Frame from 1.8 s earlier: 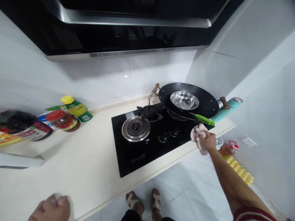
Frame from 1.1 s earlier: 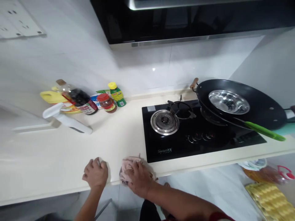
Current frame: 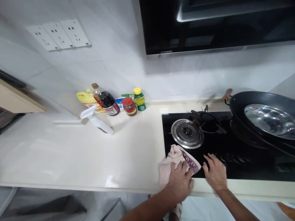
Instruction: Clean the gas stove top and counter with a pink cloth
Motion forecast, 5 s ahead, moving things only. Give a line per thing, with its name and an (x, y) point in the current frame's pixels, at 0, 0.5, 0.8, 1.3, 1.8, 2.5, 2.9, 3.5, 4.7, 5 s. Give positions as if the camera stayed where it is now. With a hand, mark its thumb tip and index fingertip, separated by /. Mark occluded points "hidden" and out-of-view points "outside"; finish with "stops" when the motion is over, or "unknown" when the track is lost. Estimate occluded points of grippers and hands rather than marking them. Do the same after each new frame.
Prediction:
pink cloth: (176, 165) (172, 166) (142, 168) (135, 140) (155, 112) (161, 172) (163, 122) (170, 116) (212, 143) (214, 143)
left hand: (195, 183)/(194, 168) (179, 181)/(177, 166) (144, 178)/(143, 162) (140, 142)/(134, 136) (160, 112)/(156, 109) (165, 178)/(167, 169) (163, 121)/(163, 117) (176, 120)/(176, 115) (220, 142)/(226, 141) unknown

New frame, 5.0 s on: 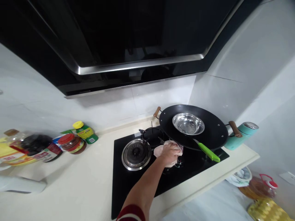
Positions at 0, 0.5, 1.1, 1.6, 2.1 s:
pink cloth: (159, 158) (163, 156) (154, 183) (121, 211) outside

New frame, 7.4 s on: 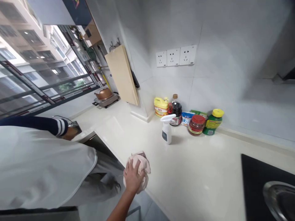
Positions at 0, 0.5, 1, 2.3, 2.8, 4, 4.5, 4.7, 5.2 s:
pink cloth: (138, 170) (172, 162) (216, 147) (169, 155) (211, 206) (154, 187) (177, 198) (188, 203) outside
left hand: (140, 171)/(139, 163) (181, 168)/(176, 155) (224, 149)/(222, 144) (177, 161)/(173, 152) (198, 203)/(199, 189) (144, 161)/(142, 156) (145, 163)/(142, 156) (155, 171)/(153, 162) (173, 188)/(178, 176)

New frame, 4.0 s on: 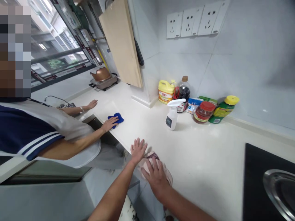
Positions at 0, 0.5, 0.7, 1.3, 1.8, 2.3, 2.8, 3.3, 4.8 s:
pink cloth: (156, 168) (178, 179) (188, 183) (224, 200) (247, 145) (253, 149) (254, 168) (254, 168) outside
left hand: (145, 145)/(143, 140) (147, 147)/(143, 141) (156, 155)/(155, 146) (174, 170)/(180, 160) stops

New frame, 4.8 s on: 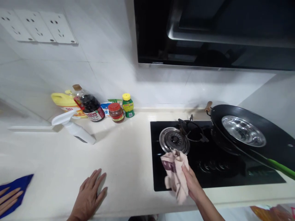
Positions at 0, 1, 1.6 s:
pink cloth: (176, 173) (154, 144) (147, 143)
right hand: (182, 163)/(178, 157) (149, 146)/(150, 139) (141, 147)/(143, 139)

